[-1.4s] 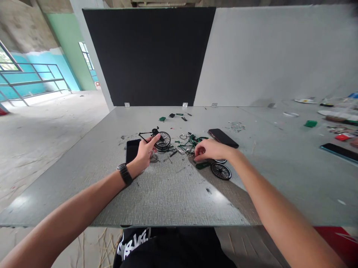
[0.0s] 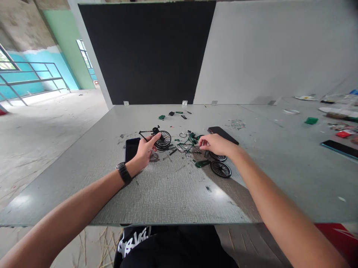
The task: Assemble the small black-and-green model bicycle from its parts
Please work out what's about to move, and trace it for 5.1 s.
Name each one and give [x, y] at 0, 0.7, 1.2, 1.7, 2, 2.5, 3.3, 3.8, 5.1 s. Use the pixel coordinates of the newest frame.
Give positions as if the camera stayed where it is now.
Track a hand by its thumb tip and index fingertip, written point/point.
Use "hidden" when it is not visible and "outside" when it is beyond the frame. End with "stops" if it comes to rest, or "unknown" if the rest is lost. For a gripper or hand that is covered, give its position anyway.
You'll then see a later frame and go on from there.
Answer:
right hand: [200, 148]/[200, 149] [203, 148]/[205, 149] [198, 150]/[198, 149] [196, 148]/[197, 150] [201, 147]/[203, 150] [200, 146]/[203, 148] [199, 140]/[199, 143] [169, 153]/[169, 151] [163, 155]/[164, 157]

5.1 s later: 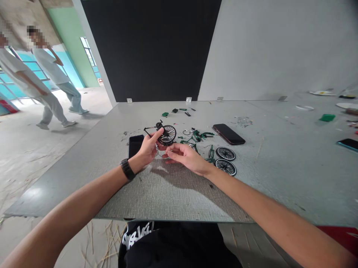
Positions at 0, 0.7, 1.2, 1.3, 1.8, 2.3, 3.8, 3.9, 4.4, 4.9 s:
left hand: [165, 128]/[162, 136] [166, 128]/[165, 137] [170, 133]/[171, 141] [170, 133]/[170, 142] [170, 132]/[170, 140] [170, 132]/[170, 140] [169, 132]/[168, 139] [171, 133]/[168, 140] [168, 131]/[166, 139] [170, 132]/[165, 141]
right hand: [167, 153]/[167, 154] [169, 149]/[170, 146] [167, 154]/[167, 145] [167, 154]/[167, 145] [168, 153]/[170, 143] [167, 152]/[168, 144] [167, 150]/[178, 137] stops

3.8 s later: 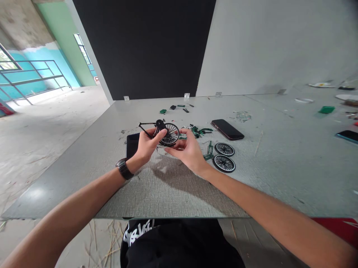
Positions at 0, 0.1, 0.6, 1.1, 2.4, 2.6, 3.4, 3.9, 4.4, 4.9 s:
left hand: [167, 129]/[165, 137] [168, 130]/[166, 137] [165, 128]/[163, 136] [167, 129]/[163, 139] [164, 130]/[159, 141] [168, 133]/[163, 142] [171, 137]/[167, 144] stops
right hand: [164, 148]/[175, 134] [164, 148]/[175, 135] [164, 149]/[174, 135] [164, 148]/[175, 136] [162, 155]/[162, 153] [163, 153]/[162, 152] [163, 152]/[164, 156] [166, 150]/[165, 153] [164, 156]/[161, 161] [161, 155]/[163, 153]

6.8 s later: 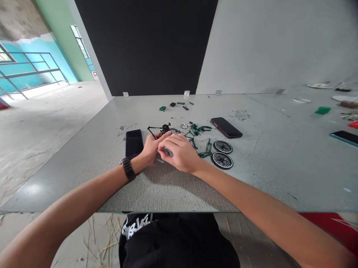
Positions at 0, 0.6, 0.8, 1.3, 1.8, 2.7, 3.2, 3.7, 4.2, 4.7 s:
right hand: [161, 149]/[161, 152] [161, 149]/[162, 152] [163, 148]/[163, 148] [168, 143]/[168, 135] [171, 141]/[171, 134] [170, 142]/[173, 135] [170, 143]/[172, 138] [175, 137]/[176, 133] [178, 136]/[175, 136] [190, 144]/[192, 145]

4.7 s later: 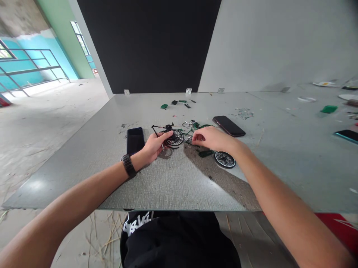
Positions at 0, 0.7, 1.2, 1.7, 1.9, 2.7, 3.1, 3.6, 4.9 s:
right hand: [192, 143]/[194, 143] [187, 149]/[190, 149] [190, 135]/[183, 135] [187, 133]/[188, 134] [187, 127]/[189, 130] [179, 134]/[182, 135] [182, 131]/[178, 131] [184, 129]/[181, 131] [179, 133]/[175, 134]

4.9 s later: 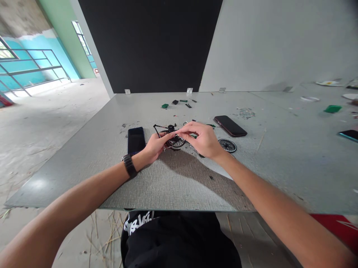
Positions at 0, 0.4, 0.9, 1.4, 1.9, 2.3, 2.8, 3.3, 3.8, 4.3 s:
right hand: [180, 133]/[176, 134] [181, 134]/[180, 135] [180, 136]/[175, 139] [183, 137]/[174, 140] [182, 139]/[173, 140] [181, 139]/[176, 141] [181, 140]/[173, 139] [179, 141]/[169, 138] stops

